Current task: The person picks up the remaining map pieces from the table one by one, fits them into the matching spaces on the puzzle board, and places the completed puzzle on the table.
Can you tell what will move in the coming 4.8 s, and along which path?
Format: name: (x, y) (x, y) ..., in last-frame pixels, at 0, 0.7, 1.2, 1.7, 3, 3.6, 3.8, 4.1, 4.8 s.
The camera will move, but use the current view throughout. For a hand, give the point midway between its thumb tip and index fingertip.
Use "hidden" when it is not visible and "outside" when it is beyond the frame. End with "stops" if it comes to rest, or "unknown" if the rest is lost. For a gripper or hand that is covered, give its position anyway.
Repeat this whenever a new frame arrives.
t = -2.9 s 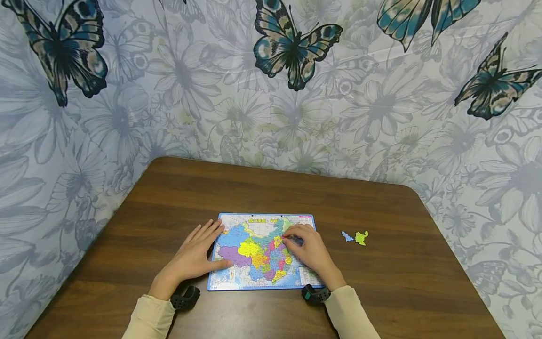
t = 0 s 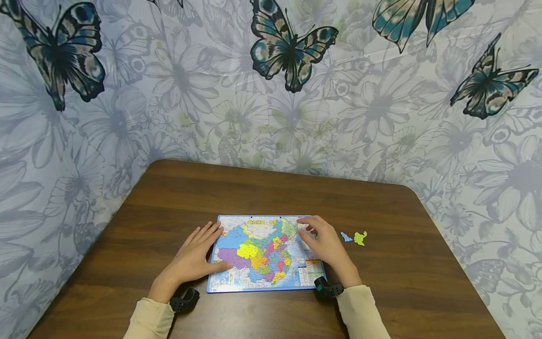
right hand: (297, 229) (313, 225) (321, 228) (330, 232) (345, 237) (344, 238) (344, 238) (347, 237) (351, 236)

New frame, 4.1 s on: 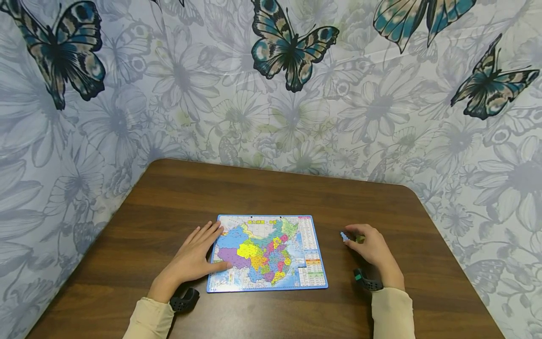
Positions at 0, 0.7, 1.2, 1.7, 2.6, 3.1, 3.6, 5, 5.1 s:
lime green map piece: (361, 239) (361, 239) (361, 239) (362, 237) (361, 235) (360, 234) (361, 233) (347, 222) (345, 221)
right hand: (347, 237) (351, 236) (350, 238) (364, 237) (364, 240) (363, 239) (364, 239) (350, 225) (348, 225)

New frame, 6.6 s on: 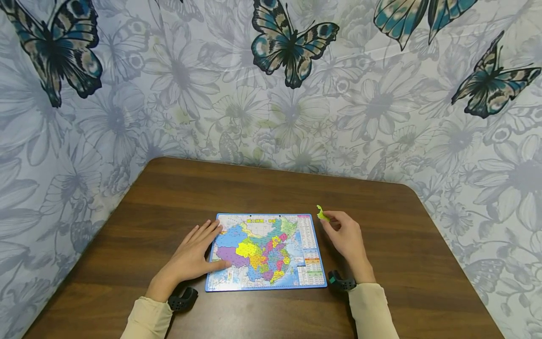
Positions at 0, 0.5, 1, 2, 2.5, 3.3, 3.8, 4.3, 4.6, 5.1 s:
lime green map piece: (322, 215) (313, 217) (307, 217) (295, 217) (291, 219) (284, 219) stops
right hand: (324, 219) (314, 221) (308, 223) (297, 223) (293, 225) (286, 224) (284, 225) stops

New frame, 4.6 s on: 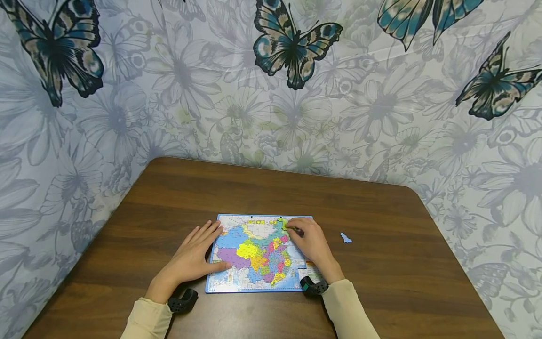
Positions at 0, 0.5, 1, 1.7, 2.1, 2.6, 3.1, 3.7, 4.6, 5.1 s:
right hand: (285, 231) (286, 231) (286, 231) (285, 232) (285, 232) (285, 233) (287, 233) (295, 228) (309, 223) (320, 221)

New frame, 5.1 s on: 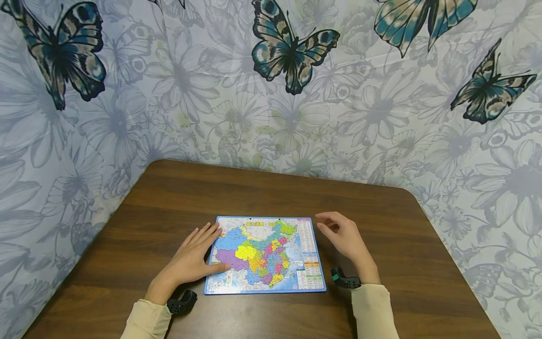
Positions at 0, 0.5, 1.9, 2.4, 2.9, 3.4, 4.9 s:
right hand: (318, 223) (330, 222) (339, 232) (339, 240) (341, 242) stops

